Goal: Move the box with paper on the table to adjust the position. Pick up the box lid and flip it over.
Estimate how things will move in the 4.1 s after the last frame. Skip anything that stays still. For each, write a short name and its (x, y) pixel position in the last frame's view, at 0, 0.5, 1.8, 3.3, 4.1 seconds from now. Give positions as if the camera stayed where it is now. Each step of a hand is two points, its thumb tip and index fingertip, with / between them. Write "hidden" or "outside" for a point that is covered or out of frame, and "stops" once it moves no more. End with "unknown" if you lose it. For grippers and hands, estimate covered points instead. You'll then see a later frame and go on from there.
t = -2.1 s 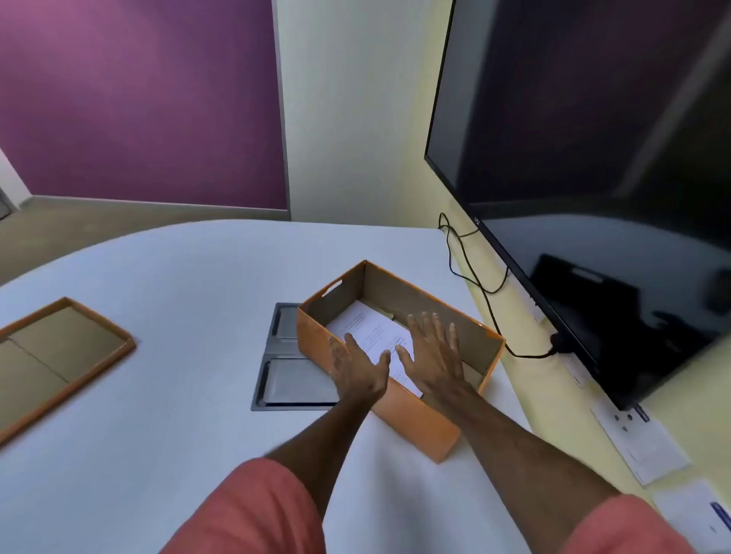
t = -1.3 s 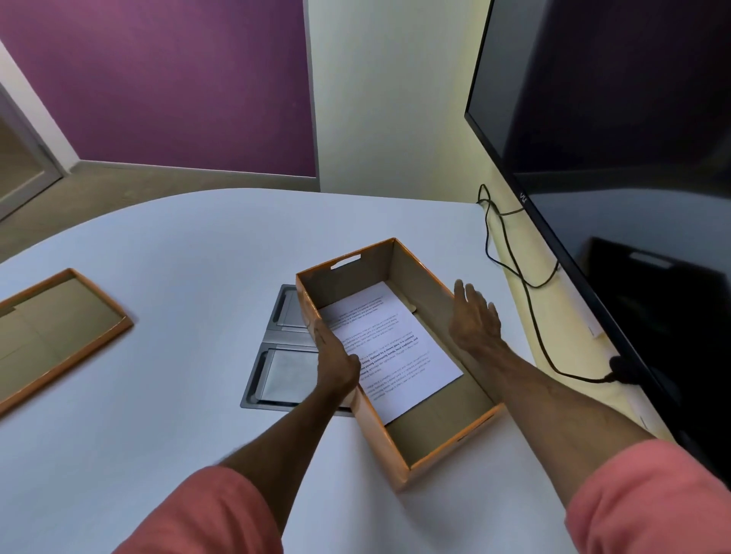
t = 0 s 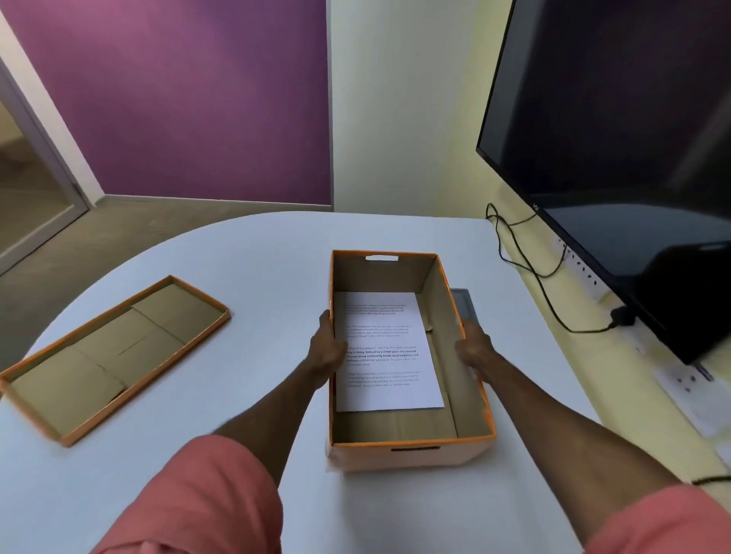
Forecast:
orange cardboard box with paper: (402, 356) (383, 421) (397, 402) stops
orange box lid: (117, 354) (117, 354) (117, 354) (117, 354) (151, 361)
left hand: (346, 342)/(333, 315) (309, 413)/(296, 384) (328, 402)/(306, 360) (87, 363)/(85, 337) (127, 383)/(126, 366)
right hand: (464, 348)/(460, 327) (446, 429)/(443, 401) (397, 394)/(426, 369) (110, 353)/(145, 328) (160, 372)/(171, 351)

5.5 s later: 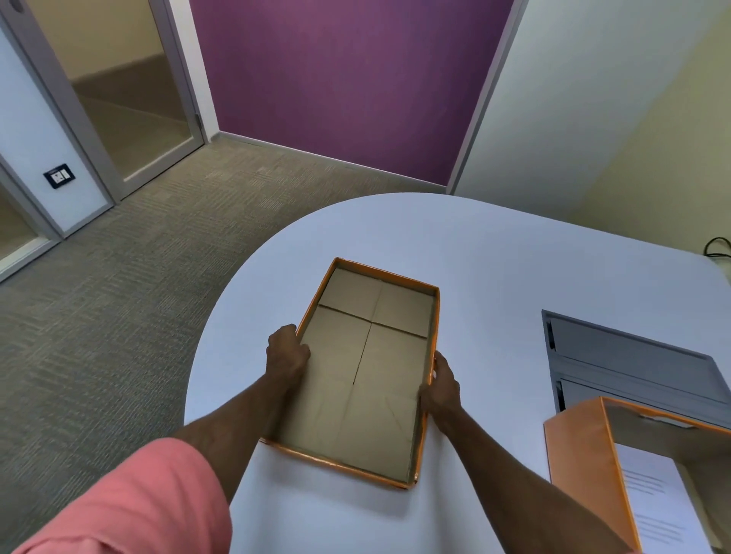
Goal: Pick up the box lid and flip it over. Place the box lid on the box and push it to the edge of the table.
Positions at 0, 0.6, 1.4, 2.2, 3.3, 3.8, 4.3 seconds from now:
orange box lid: (360, 368) (492, 337) (721, 424) outside outside outside outside
left hand: (300, 348)/(297, 347) (418, 309)/(417, 287) outside outside (696, 448)/(632, 426) (655, 492)/(635, 489) (663, 521)/(638, 514)
right hand: (421, 391)/(433, 353) (580, 375)/(586, 330) outside outside outside outside outside

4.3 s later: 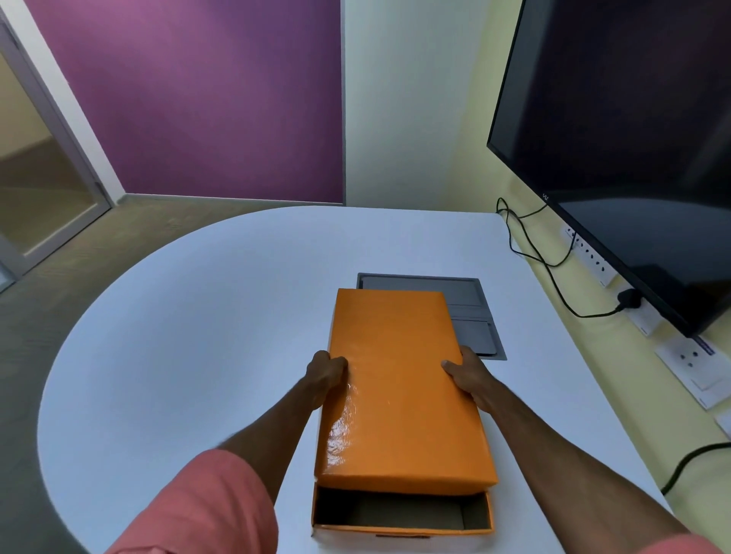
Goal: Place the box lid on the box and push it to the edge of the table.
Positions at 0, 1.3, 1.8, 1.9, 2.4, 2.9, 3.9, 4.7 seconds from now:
orange cardboard box with paper: (402, 514) (402, 514) (402, 514) (402, 514) (402, 514) (402, 514) (399, 542) (428, 521)
orange box lid: (400, 386) (392, 425) (393, 425) (392, 424) (398, 422) (401, 417) (396, 422) (434, 401)
left hand: (340, 361)/(340, 366) (354, 429)/(328, 399) (353, 435)/(327, 405) (354, 436)/(328, 405) (375, 393)/(345, 355) (383, 369)/(354, 341) (361, 415)/(335, 376) (399, 386)/(366, 348)
right hand: (442, 359)/(452, 350) (437, 440)/(477, 412) (437, 446)/(469, 419) (437, 447)/(469, 420) (416, 394)/(449, 361) (401, 371)/(433, 340) (421, 417)/(458, 382) (461, 394)/(501, 365)

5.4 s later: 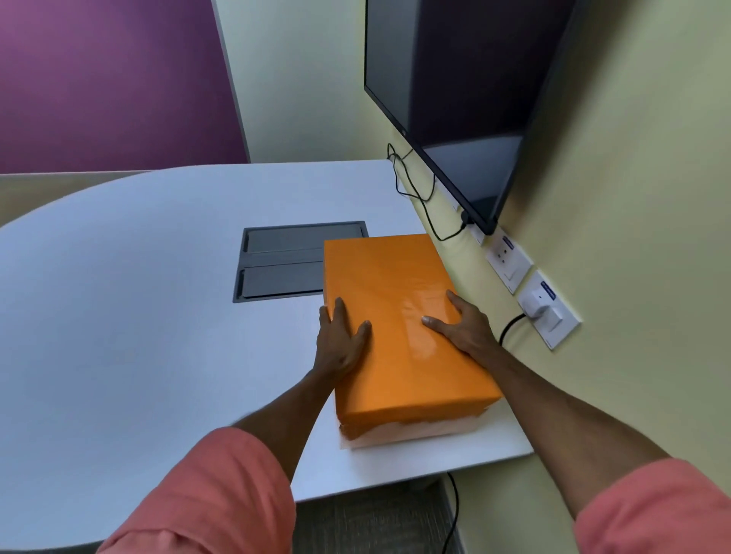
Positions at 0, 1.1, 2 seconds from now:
orange cardboard box with paper: (411, 432) (471, 449) (395, 413)
orange box lid: (400, 329) (456, 346) (444, 347)
left hand: (373, 321)/(338, 299) (432, 343)/(390, 319) (335, 281)/(313, 256)
right hand: (425, 318)/(453, 292) (478, 335)/(497, 308) (382, 265)/(407, 249)

